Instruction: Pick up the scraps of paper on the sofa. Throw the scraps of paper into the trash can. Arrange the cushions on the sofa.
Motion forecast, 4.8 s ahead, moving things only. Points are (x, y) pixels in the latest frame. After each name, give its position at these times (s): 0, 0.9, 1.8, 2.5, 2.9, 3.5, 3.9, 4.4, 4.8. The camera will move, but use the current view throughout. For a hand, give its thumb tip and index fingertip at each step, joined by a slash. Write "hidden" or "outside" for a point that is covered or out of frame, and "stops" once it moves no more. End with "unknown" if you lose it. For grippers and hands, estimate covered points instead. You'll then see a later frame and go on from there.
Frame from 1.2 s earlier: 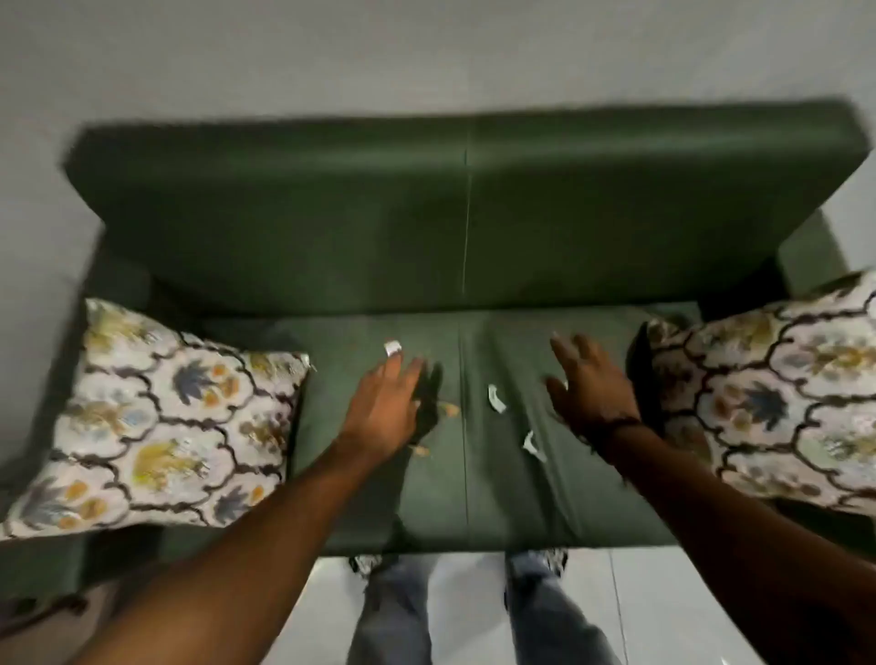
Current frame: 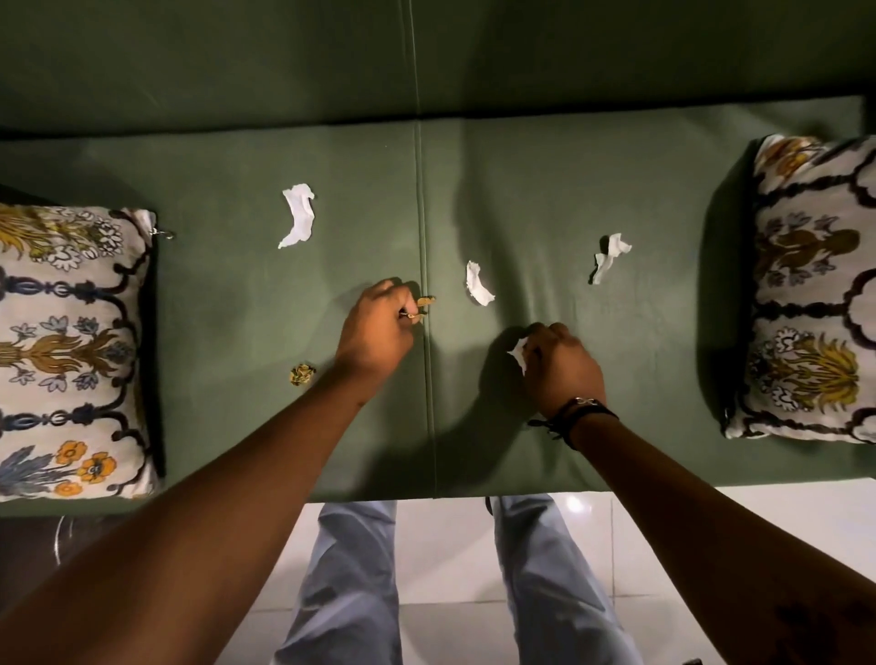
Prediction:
long white paper scrap: (298, 215) (298, 215) (298, 215) (298, 215) (307, 231) (88, 575) hidden hidden hidden
white paper scrap: (519, 354) (521, 358) (171, 555) hidden hidden hidden hidden hidden hidden
small curved white paper scrap: (476, 284) (527, 327) hidden hidden hidden hidden hidden hidden hidden
small tan paper scrap: (424, 303) (431, 336) (124, 550) hidden hidden hidden hidden hidden hidden
floral cushion: (68, 350) (68, 350) (68, 350) (68, 350) (68, 350) (68, 350) (68, 350) outside outside
left hand: (403, 324)/(412, 317) (439, 341)/(437, 352) (125, 558)/(111, 561) (172, 459)/(164, 448) (293, 363)/(304, 355) (97, 584)/(88, 582) outside outside outside
right hand: (530, 349)/(528, 345) (539, 341)/(554, 300) (139, 565)/(134, 573) (157, 373)/(148, 356) (307, 225)/(313, 224) (88, 566)/(103, 567) outside/(13, 561) outside outside/(14, 32)

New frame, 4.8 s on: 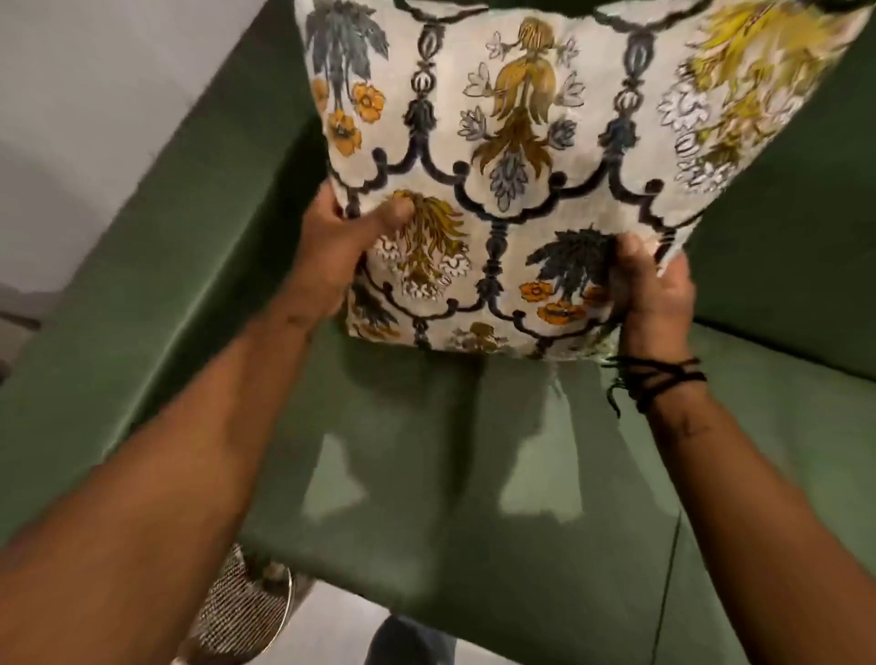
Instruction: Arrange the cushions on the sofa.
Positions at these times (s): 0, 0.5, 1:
floral cushion: (513, 171) (582, 193) hidden
left hand: (417, 209)/(385, 166) (634, 440)/(559, 393) outside
right hand: (628, 233)/(635, 225) (802, 438)/(836, 424) outside

